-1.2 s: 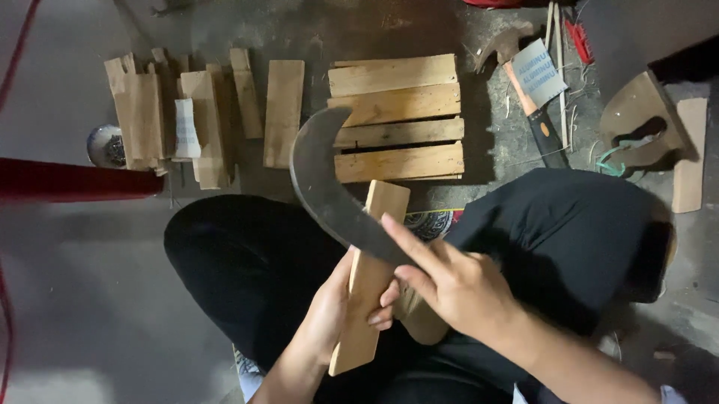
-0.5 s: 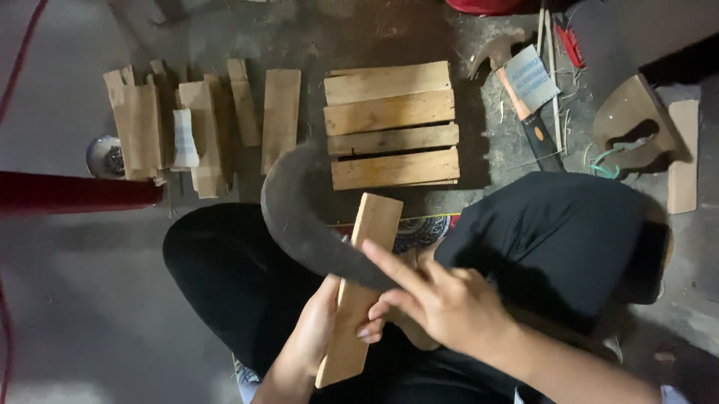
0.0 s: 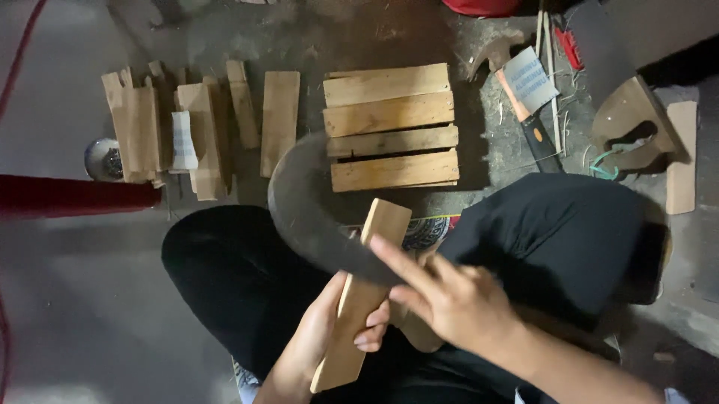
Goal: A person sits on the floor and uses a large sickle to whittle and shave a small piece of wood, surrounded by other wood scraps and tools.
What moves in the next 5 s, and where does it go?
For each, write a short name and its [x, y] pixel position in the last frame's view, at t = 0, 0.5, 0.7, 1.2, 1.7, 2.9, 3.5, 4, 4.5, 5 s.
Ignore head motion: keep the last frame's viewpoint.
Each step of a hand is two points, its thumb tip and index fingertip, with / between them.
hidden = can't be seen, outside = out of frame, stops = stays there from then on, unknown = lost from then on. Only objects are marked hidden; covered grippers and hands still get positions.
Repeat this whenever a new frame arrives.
large curved sickle: [328, 247] [340, 233] [329, 239] [342, 233] [332, 250] [343, 216] [331, 247] [347, 234] [362, 215] [355, 227]
flat light wooden slat: [359, 296] [360, 296] [359, 297] [360, 298] [356, 298] [351, 296] [347, 297] [346, 294] [345, 293] [347, 286]
left hand: [347, 269]/[383, 296] [342, 260]/[387, 277] [341, 266]/[380, 299] [344, 265]/[391, 273] [342, 269]/[380, 303] [335, 266]/[375, 289] [332, 268]/[364, 318] [333, 268]/[369, 297] [335, 267]/[369, 292] [338, 260]/[374, 271]
right hand: [391, 286]/[379, 243] [402, 274]/[389, 231] [394, 284]/[383, 240] [400, 275]/[389, 233] [395, 290]/[384, 246] [405, 274]/[401, 223] [400, 292]/[390, 248] [408, 277]/[398, 233] [417, 264]/[412, 218] [414, 271]/[403, 228]

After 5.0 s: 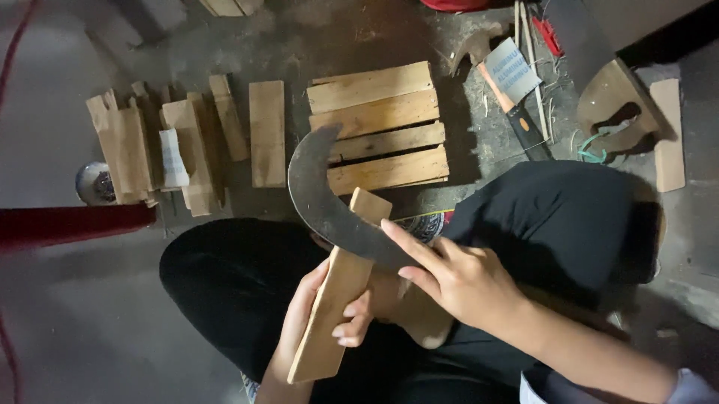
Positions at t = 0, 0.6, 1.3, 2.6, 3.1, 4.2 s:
large curved sickle: [342, 228] [345, 227] [343, 239] [332, 232] [370, 184] outside
flat light wooden slat: [339, 287] [340, 287] [344, 286] [337, 288] [338, 290] [323, 182]
left hand: [329, 262]/[364, 270] [326, 266]/[363, 286] [330, 273]/[364, 269] [320, 272]/[358, 284] [317, 280]/[351, 307] [325, 191]/[346, 187]
right hand: [404, 266]/[389, 225] [406, 271]/[396, 227] [406, 275]/[428, 248] [398, 263]/[429, 237] [422, 223]/[454, 217] [586, 8]/outside

